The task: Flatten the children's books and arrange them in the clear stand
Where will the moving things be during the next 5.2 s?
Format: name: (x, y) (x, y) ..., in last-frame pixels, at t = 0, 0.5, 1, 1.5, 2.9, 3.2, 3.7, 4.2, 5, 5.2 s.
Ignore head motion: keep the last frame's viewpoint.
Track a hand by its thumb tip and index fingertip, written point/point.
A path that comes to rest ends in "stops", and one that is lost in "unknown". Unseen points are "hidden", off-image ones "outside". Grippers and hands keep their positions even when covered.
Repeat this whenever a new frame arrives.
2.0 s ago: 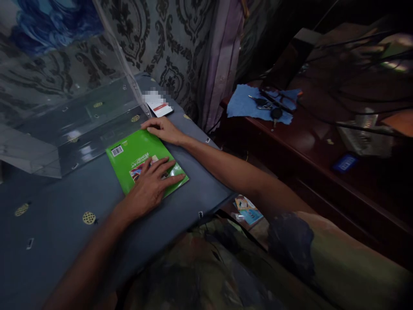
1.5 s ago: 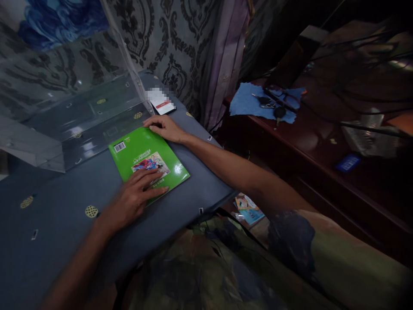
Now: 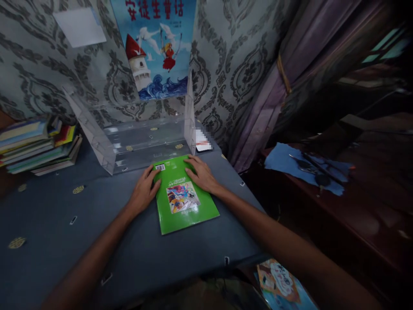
green Journey to the West book: (183, 193) (183, 189) (182, 190) (180, 190) (168, 198) (149, 199) (149, 199) (149, 201) (157, 192) (171, 181)
right hand: (186, 168)/(182, 160) (187, 168)/(182, 161) (187, 167)/(183, 160) (191, 158)/(186, 155) (190, 160)/(187, 162) (188, 164)/(189, 174) (187, 166)/(187, 176) (187, 166)/(187, 176) (193, 194)/(185, 190) (203, 186)/(196, 181)

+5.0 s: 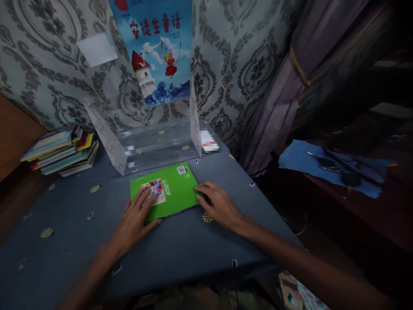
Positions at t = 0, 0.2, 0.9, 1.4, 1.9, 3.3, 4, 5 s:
green Journey to the West book: (164, 192) (177, 182) (180, 179) (180, 180) (178, 181) (173, 183) (180, 183) (181, 182)
left hand: (159, 216)/(158, 195) (171, 204)/(171, 184) (176, 202)/(172, 183) (175, 203)/(173, 183) (155, 195)/(156, 178) (153, 205)/(153, 201) (202, 193)/(195, 180) (202, 192)/(194, 179)
right hand: (198, 195)/(191, 191) (209, 186)/(202, 181) (166, 179)/(160, 176) (191, 168)/(188, 161) (190, 169)/(187, 163) (163, 203)/(158, 196) (203, 155)/(194, 166) (202, 157)/(193, 167)

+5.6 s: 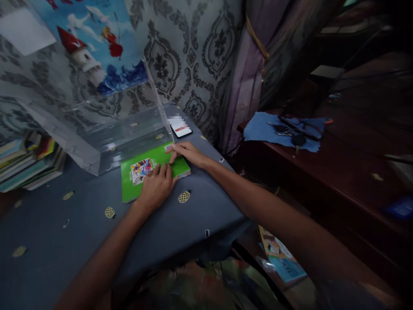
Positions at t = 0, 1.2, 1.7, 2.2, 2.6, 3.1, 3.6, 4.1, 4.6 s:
green Journey to the West book: (154, 171) (157, 175) (157, 186) (155, 192) (147, 176) (154, 173) (151, 196) (149, 188) (146, 184)
left hand: (177, 176)/(170, 166) (136, 169)/(132, 173) (139, 177)/(131, 179) (141, 184)/(132, 190) (127, 169)/(118, 170) (116, 181)/(112, 184) (128, 188)/(132, 185) (126, 182)/(134, 175) (122, 180)/(131, 170)
right hand: (168, 143)/(166, 157) (172, 154)/(167, 153) (168, 162)/(163, 162) (167, 166)/(161, 152) (167, 162)/(163, 155) (180, 170)/(172, 162) (176, 222)/(164, 221) (173, 208)/(161, 210) (168, 206)/(158, 207)

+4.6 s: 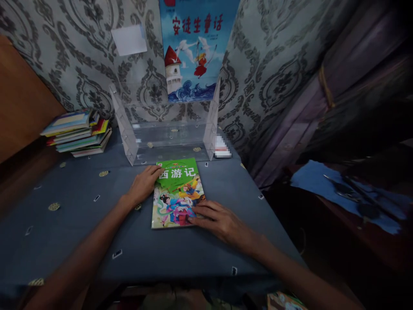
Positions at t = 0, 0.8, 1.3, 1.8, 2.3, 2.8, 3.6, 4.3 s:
left hand: (155, 178)/(165, 172) (160, 172)/(165, 170) (160, 172)/(165, 169) (163, 173)/(169, 168) (205, 228)/(207, 207) (205, 220)/(206, 209) (208, 225)/(205, 209) (210, 233)/(205, 209)
right hand: (200, 224)/(189, 221) (182, 171)/(178, 166) (191, 164)/(186, 163) (194, 160)/(190, 160) (194, 159)/(189, 159) (195, 164)/(190, 165) (194, 170)/(188, 170) (195, 170)/(189, 170)

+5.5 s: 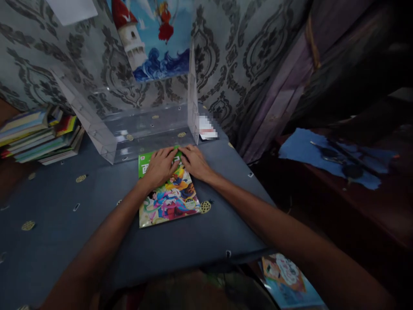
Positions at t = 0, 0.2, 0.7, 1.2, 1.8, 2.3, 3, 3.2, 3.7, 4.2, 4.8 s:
green Journey to the West book: (166, 185) (164, 186) (167, 180) (170, 182) (166, 182) (142, 191) (140, 196) (140, 197) (145, 199) (143, 206) (150, 198)
left hand: (177, 161)/(178, 151) (178, 161)/(178, 152) (194, 217)/(200, 203) (195, 212)/(201, 201) (203, 212)/(200, 194) (160, 211)/(150, 219) (172, 190)/(169, 183) (174, 192)/(170, 183) (133, 185)/(129, 177) (133, 186)/(123, 191) (119, 176)/(124, 182)

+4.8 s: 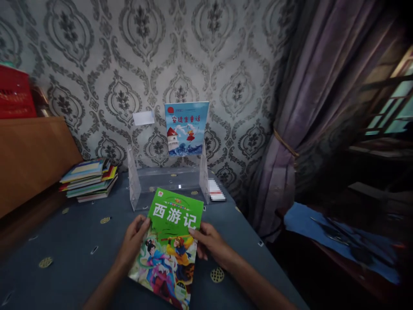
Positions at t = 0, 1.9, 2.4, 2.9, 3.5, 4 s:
green Journey to the West book: (169, 245) (172, 215) (172, 215) (172, 216) (171, 216) (180, 222)
left hand: (151, 218)/(148, 225) (168, 116)/(174, 125) (167, 118)/(172, 126) (158, 131)/(161, 138) (143, 204)/(146, 211) (151, 213)/(157, 216)
right hand: (187, 226)/(187, 232) (193, 216)/(195, 226) (193, 216)/(196, 225) unknown

